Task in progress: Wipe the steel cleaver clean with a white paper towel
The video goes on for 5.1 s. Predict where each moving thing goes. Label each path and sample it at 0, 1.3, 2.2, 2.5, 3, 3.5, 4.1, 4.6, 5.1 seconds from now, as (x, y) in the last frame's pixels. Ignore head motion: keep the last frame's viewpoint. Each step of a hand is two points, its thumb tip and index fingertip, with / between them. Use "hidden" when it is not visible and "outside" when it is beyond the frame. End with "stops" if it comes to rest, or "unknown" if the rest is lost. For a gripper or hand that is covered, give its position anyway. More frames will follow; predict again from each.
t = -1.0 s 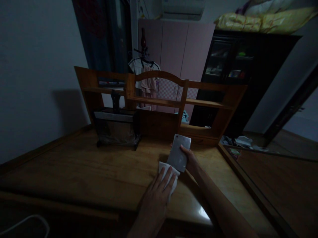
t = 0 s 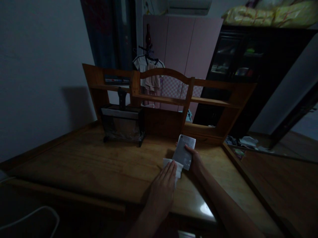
white paper towel: (173, 169) (162, 198) (162, 199) (144, 181) (161, 200) (164, 199) (164, 202) (163, 206) (161, 208)
left hand: (169, 182)/(178, 167) (163, 215)/(171, 197) (150, 209)/(161, 190) (139, 180)/(142, 172) (164, 197)/(169, 179) (164, 196)/(171, 178) (166, 195)/(171, 179) (166, 197)/(170, 178) (165, 200)/(169, 178)

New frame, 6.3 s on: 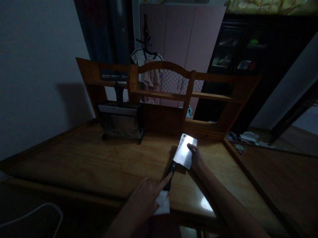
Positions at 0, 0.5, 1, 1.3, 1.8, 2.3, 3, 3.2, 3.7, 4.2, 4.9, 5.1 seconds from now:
white paper towel: (162, 204) (164, 201) (169, 195) (169, 195) (169, 195) (169, 195) (170, 194) (170, 193) (169, 195) (159, 192) (139, 185) (137, 165)
left hand: (160, 195)/(171, 173) (167, 193)/(173, 173) (168, 189)/(174, 168) (167, 189)/(174, 168) (164, 189)/(174, 168) (163, 190)/(174, 168) (166, 189)/(174, 168) (171, 185)/(174, 168) (168, 187)/(173, 169) (158, 183)/(157, 170) (136, 177)/(132, 177) (136, 168)/(137, 163)

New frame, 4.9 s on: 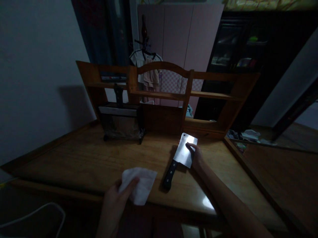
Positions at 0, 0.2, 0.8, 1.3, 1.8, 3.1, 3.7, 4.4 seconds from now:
white paper towel: (140, 184) (137, 165) (177, 173) (172, 178) (172, 174) (154, 165) (161, 170) (160, 169)
left hand: (136, 176)/(133, 176) (136, 167)/(138, 163) (167, 185)/(178, 163) (159, 192)/(172, 175) (169, 192)/(172, 175) (152, 162)/(151, 171) (158, 165)/(156, 162) (158, 165)/(156, 162)

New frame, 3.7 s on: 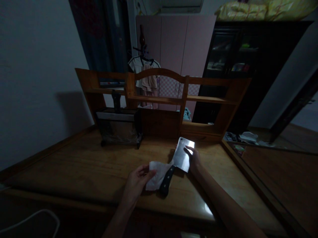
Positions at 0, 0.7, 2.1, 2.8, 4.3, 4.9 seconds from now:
white paper towel: (158, 175) (157, 174) (158, 178) (166, 184) (173, 168) (172, 168)
left hand: (155, 171)/(153, 168) (155, 170)/(154, 167) (154, 174)/(153, 171) (166, 197)/(168, 190) (173, 179)/(177, 164) (172, 178)/(177, 163)

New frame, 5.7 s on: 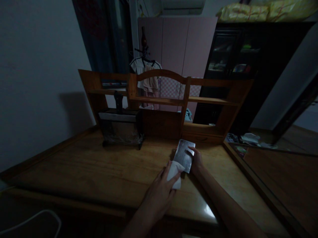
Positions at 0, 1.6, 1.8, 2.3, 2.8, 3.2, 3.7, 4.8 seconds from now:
left hand: (171, 189)/(182, 172) (185, 193)/(180, 169) (182, 189)/(181, 171) (182, 189)/(181, 172) (175, 179)/(179, 168) (175, 176)/(180, 168) (172, 177)/(179, 167) (176, 171)/(179, 169)

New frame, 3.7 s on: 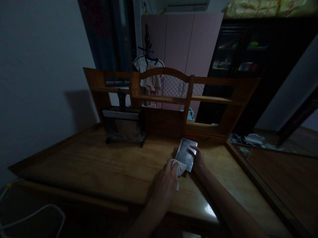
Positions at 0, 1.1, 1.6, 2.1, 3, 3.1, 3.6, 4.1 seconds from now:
white paper towel: (177, 170) (177, 173) (178, 172) (178, 175) (177, 177) (177, 177) (177, 174) (176, 171)
left hand: (173, 175)/(181, 166) (177, 169)/(180, 168) (178, 168)/(182, 168) (177, 169)/(180, 167) (178, 169)/(181, 167) (178, 170)/(182, 168) (178, 172)/(183, 172) (177, 178)/(182, 170)

